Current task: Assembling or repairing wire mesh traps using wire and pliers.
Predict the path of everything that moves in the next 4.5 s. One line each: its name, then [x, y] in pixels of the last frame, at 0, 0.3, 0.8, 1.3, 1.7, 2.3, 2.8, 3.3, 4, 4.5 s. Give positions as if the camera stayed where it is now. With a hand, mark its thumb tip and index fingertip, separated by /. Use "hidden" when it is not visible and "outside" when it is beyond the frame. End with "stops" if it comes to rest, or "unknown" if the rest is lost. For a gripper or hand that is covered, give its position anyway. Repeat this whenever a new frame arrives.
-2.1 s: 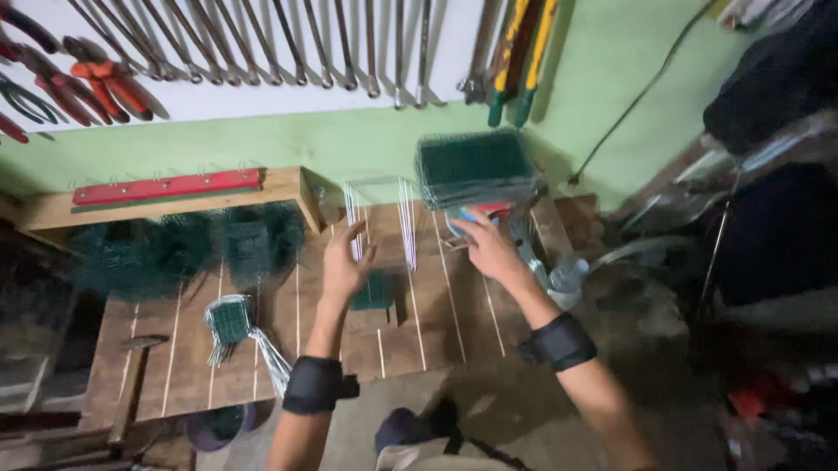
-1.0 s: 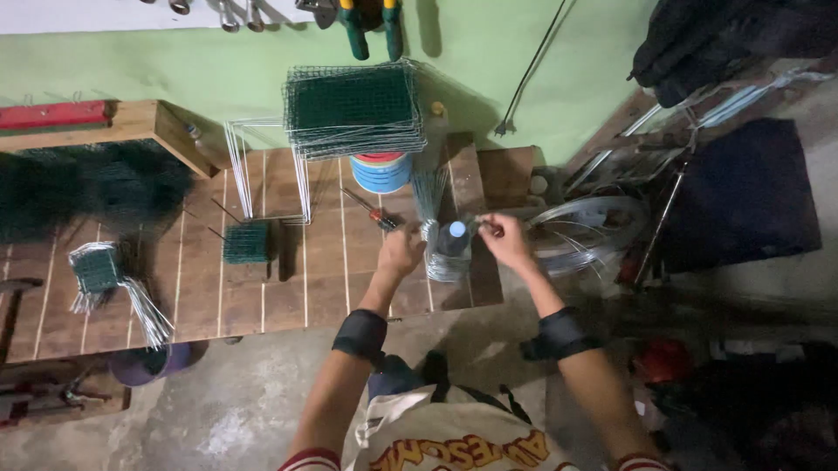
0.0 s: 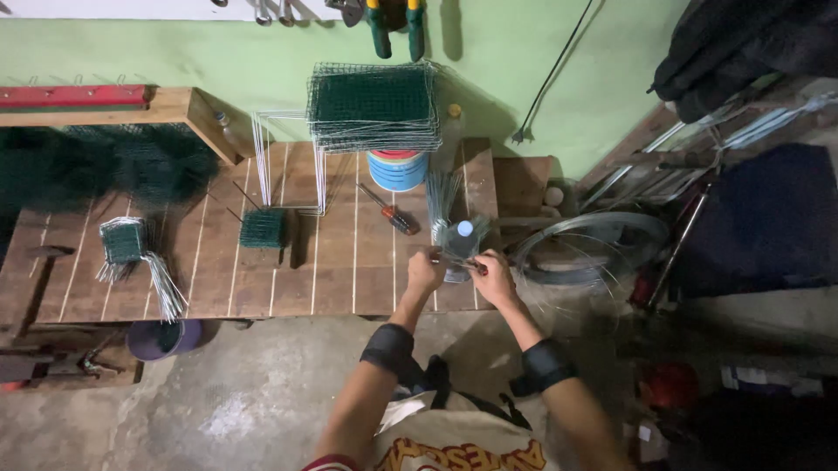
red-handled pliers: [475, 267] [474, 263] [475, 273] [464, 270] [419, 262] [319, 238] [294, 229] [284, 204] [250, 131] [146, 150]
bent silver wire frame: hidden [445, 254] [442, 258] [419, 250] [370, 205] [182, 137] [119, 121] [124, 103] [91, 104] [83, 141]
small green mesh square: hidden hidden hidden hidden hidden hidden hidden [256, 212] [231, 148] [100, 149]
left hand: [441, 258]/[440, 247] [443, 256]/[437, 248] [439, 261]/[439, 248] [417, 245]/[413, 227] [370, 243]/[368, 216] [189, 187]/[185, 165] [125, 165]/[122, 140] [126, 156]/[129, 131] [94, 156]/[97, 132] [69, 151]/[75, 117]
right hand: [468, 265]/[472, 260] [462, 261]/[468, 262] [459, 274]/[463, 272] [446, 275]/[449, 270] [412, 264]/[405, 256] [302, 251]/[312, 211] [281, 251]/[286, 208] [266, 230]/[278, 193] [231, 143]/[234, 130] [142, 148]/[105, 136]

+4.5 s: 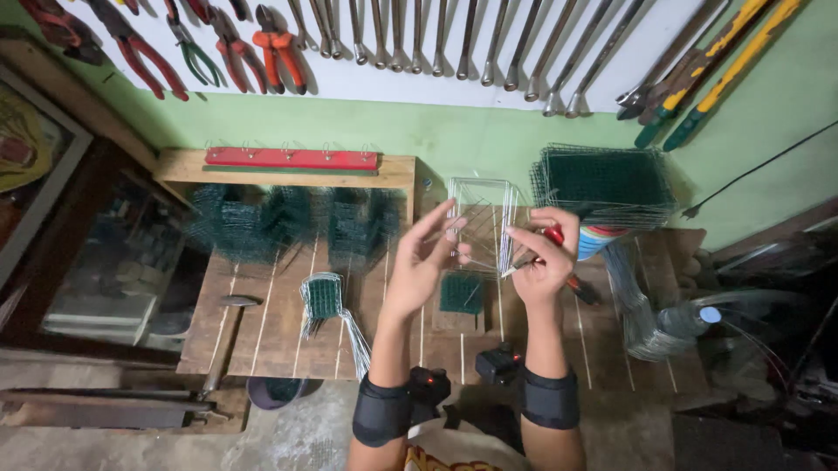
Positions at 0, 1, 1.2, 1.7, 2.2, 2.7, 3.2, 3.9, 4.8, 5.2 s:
red-handled pliers: [543, 243] [549, 251] [546, 263] [554, 255] [556, 254] [547, 254] [535, 254] stops
bent silver wire frame: [461, 225] [486, 238] [485, 240] [490, 233] [486, 230] [479, 228] [480, 220] [475, 224] stops
small green mesh square: [482, 235] [486, 245] [485, 243] [482, 230] [481, 212] [475, 213] [479, 204] [475, 202] [473, 209] [471, 207]
left hand: [452, 235]/[451, 200] [463, 250]/[478, 226] [457, 243]/[474, 226] [461, 241]/[473, 224] [455, 233]/[444, 193] [451, 228]/[434, 192] [448, 224]/[443, 192] [484, 242]/[476, 210] [477, 249]/[466, 206] [469, 247]/[462, 207]
right hand: [519, 237]/[511, 227] [529, 246]/[516, 234] [534, 240]/[548, 211] [524, 242]/[521, 238] [524, 236]/[522, 243] [528, 239]/[529, 236] [517, 236]/[524, 238] [534, 225]/[533, 214] [532, 229]/[525, 220] [515, 234]/[519, 219]

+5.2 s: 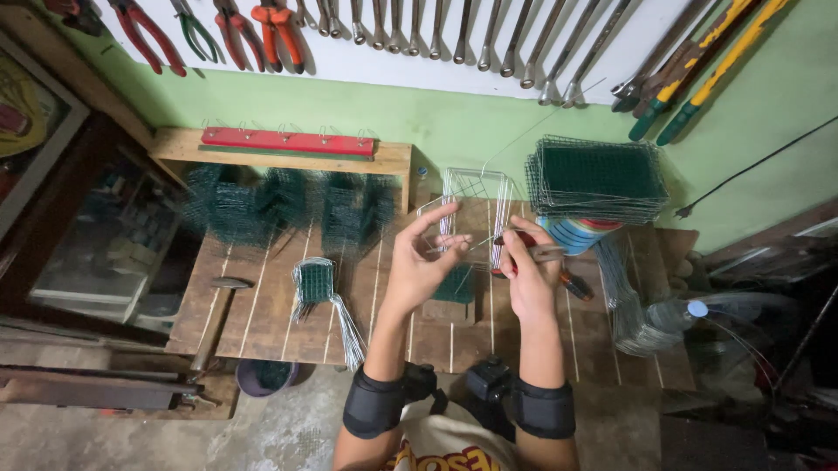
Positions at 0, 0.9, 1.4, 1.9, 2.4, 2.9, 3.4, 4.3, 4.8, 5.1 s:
small green mesh square: [465, 207] [462, 203] [460, 204] [457, 201] [456, 206] [457, 209] [459, 211] [460, 218] [462, 221] [467, 230]
left hand: [462, 247]/[457, 206] [460, 248]/[438, 185] [462, 245]/[433, 187] [458, 243]/[434, 190] [458, 241]/[441, 190] [458, 245]/[446, 195] [461, 254]/[448, 197] [466, 266]/[453, 202] [468, 271]/[453, 202] [463, 281]/[457, 208]
right hand: [509, 235]/[513, 221] [500, 233]/[502, 226] [500, 234]/[495, 223] [499, 236]/[491, 222] [501, 231]/[493, 221] [504, 231]/[495, 220] [503, 237]/[498, 224] [506, 236]/[497, 224] [508, 239]/[503, 227] [508, 252]/[502, 239]

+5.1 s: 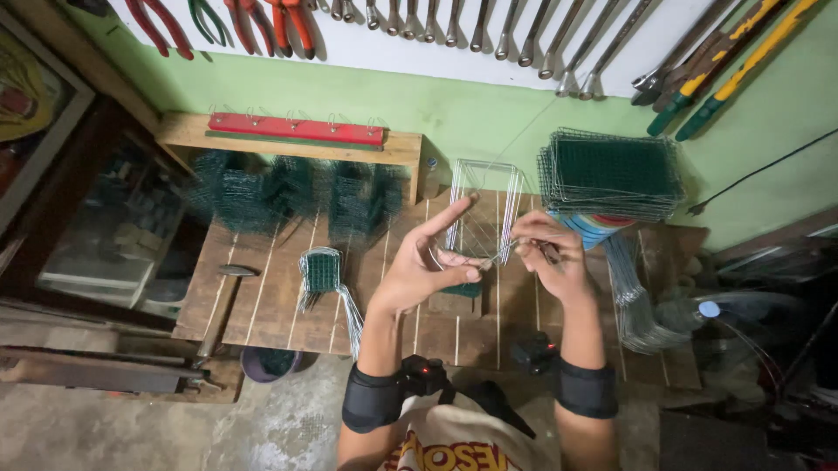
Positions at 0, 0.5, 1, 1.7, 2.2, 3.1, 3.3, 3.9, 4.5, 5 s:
red-handled pliers: [545, 249] [561, 251] [578, 263] [552, 252] [559, 250] [535, 246] [539, 240] stops
bent silver wire frame: [477, 224] [484, 232] [494, 241] [484, 216] [489, 217] [483, 208] [483, 204] [490, 203] [485, 198] [481, 200]
small green mesh square: [478, 224] [482, 236] [487, 247] [484, 214] [487, 208] [488, 192] [488, 187] [495, 188] [488, 186] [486, 189]
left hand: [473, 276]/[468, 201] [476, 282]/[479, 209] [484, 292]/[491, 213] [482, 262]/[489, 204] [491, 230]/[484, 202] [475, 246]/[469, 185] [463, 240]/[469, 185] [474, 235]/[466, 180] [476, 207]/[454, 169] [477, 215]/[465, 189]
right hand: [518, 247]/[513, 233] [525, 246]/[523, 239] [544, 246]/[540, 240] [525, 238]/[520, 233] [531, 232]/[531, 233] [527, 222]/[523, 222] [530, 218]/[529, 221] [539, 213]/[534, 216] [531, 210]/[531, 217] [524, 212]/[522, 217]

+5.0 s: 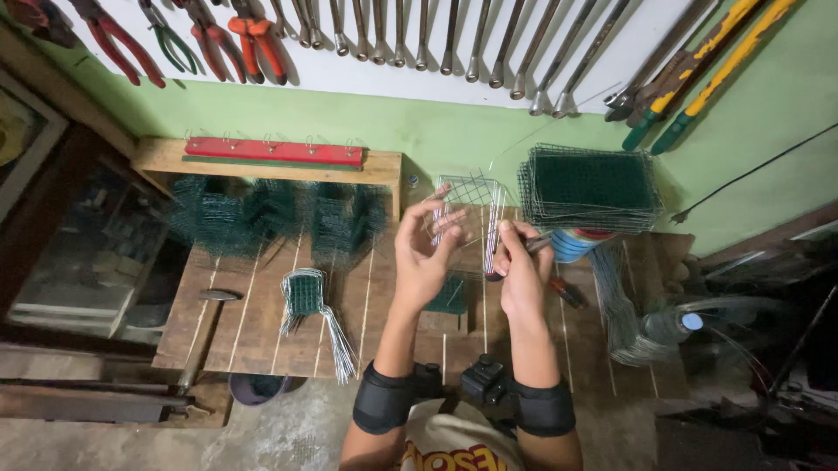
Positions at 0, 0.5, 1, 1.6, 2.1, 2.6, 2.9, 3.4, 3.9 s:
red-handled pliers: [524, 250] [528, 249] [526, 250] [526, 250] [540, 249] [528, 251] [549, 254] [546, 252] [543, 250]
left hand: [456, 230]/[444, 205] [472, 249]/[463, 201] [467, 245]/[467, 206] [464, 246]/[455, 198] [462, 245]/[448, 195] [460, 248]/[448, 198] [468, 254]/[454, 200] stops
right hand: [505, 225]/[503, 229] [508, 225]/[507, 229] [505, 226]/[501, 225] [505, 226]/[502, 227] [512, 233]/[507, 230] [523, 249]/[506, 241] [527, 231]/[520, 229] [523, 231]/[517, 229] [514, 236]/[512, 232]

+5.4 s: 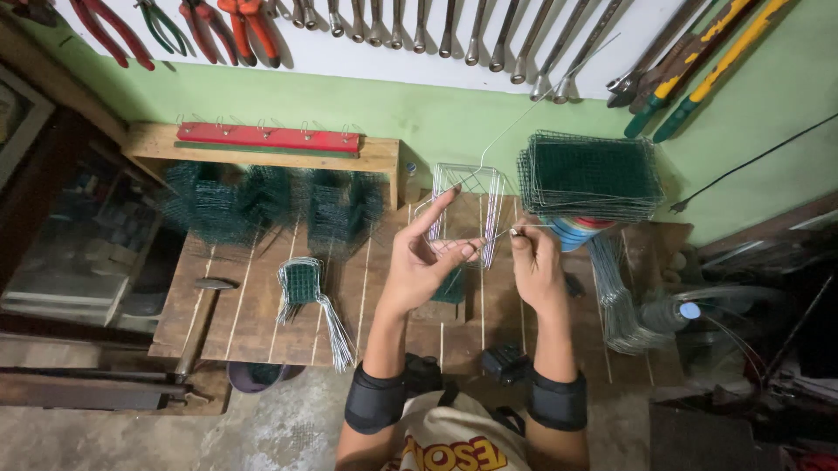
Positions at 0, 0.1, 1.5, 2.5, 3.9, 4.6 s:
bent silver wire frame: [462, 209] [462, 210] [458, 210] [466, 219] [482, 220] [474, 217]
small green mesh square: [467, 201] [468, 203] [463, 205] [471, 216] [486, 221] [480, 211]
left hand: [464, 247]/[451, 192] [465, 248]/[453, 193] [460, 246]/[448, 191] [464, 256]/[456, 199] [480, 254]/[474, 220] [477, 256]/[468, 202]
right hand: [514, 235]/[516, 232] [515, 233]/[516, 231] [506, 235]/[507, 236] [507, 246]/[517, 237] [532, 235]/[523, 248] [536, 249]/[526, 251]

